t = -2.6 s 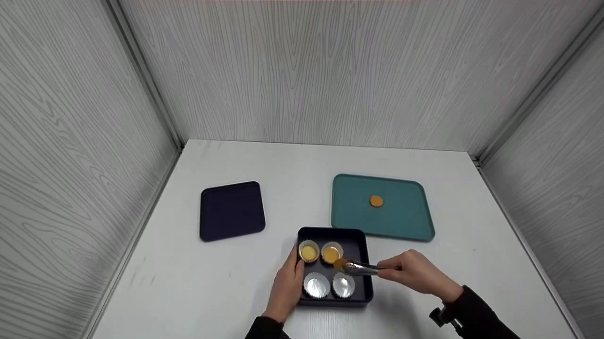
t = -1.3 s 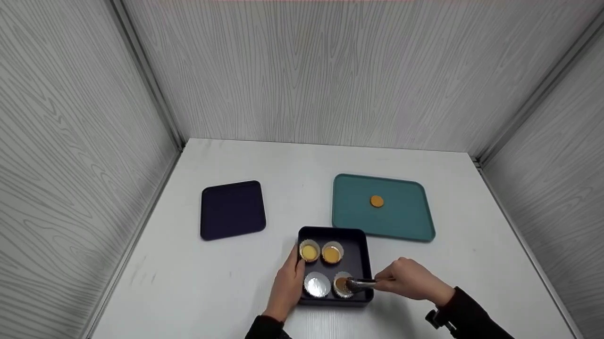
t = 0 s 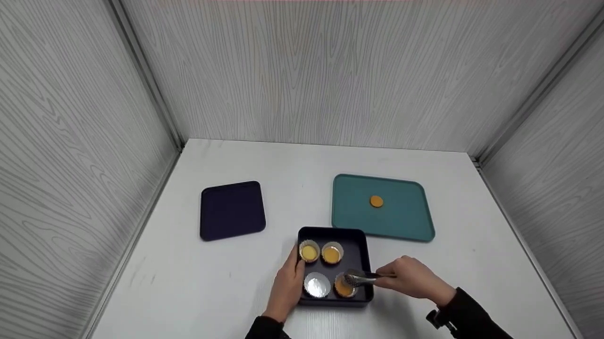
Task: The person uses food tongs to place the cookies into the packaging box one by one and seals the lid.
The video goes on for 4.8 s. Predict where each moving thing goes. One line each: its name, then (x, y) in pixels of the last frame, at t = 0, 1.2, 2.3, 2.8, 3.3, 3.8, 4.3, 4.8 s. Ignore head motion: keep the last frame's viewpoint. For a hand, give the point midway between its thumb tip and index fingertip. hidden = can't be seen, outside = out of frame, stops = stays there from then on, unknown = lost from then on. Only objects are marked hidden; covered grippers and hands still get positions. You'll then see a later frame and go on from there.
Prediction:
metal food tongs: (366, 277) (383, 235) (397, 209) (401, 204) (399, 203) (395, 203) stops
right hand: (375, 280) (388, 238) (401, 210) (402, 204) (399, 204) (391, 203) stops

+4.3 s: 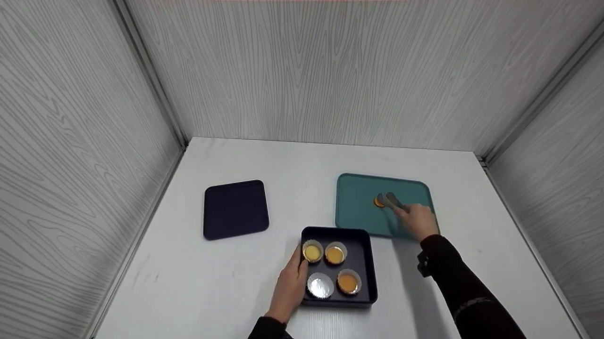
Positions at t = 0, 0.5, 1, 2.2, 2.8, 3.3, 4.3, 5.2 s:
metal food tongs: (396, 204) (396, 205) (395, 206) (395, 210) (390, 210) (390, 210) (383, 214) (383, 211)
round orange cookie: (379, 202) (379, 202) (379, 202) (376, 204) (375, 205) (375, 204) (367, 206) (366, 204)

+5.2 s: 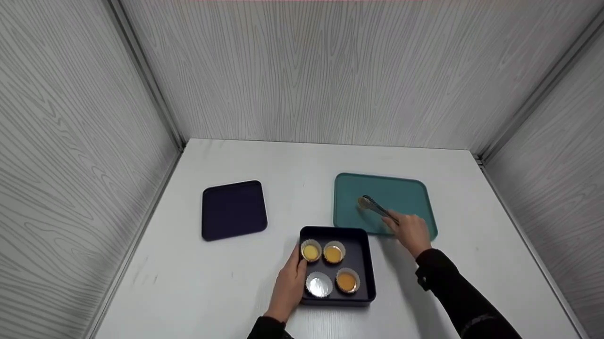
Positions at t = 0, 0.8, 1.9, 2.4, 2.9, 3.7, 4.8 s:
metal food tongs: (381, 210) (376, 205) (355, 227) (350, 242) (348, 255) (344, 273) (340, 282)
round orange cookie: (363, 202) (355, 196) (331, 221) (324, 238) (322, 252) (319, 273) (317, 284)
right hand: (380, 211) (375, 209) (360, 229) (355, 243) (353, 254) (347, 274) (341, 281)

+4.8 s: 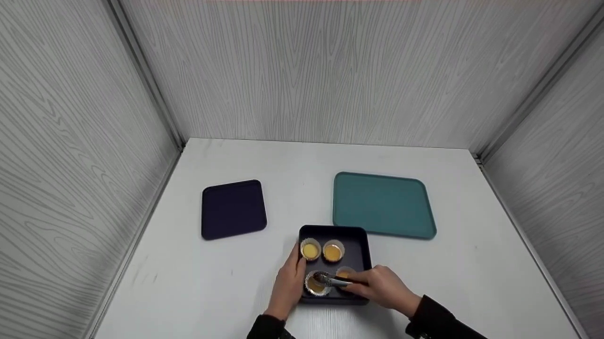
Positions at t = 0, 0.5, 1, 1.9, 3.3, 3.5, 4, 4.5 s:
metal food tongs: (339, 281) (340, 278) (342, 273) (362, 254) (414, 241) (410, 248) (405, 255) (402, 258)
right hand: (340, 279) (340, 274) (345, 273) (368, 254) (415, 244) (413, 251) (409, 258) (407, 263)

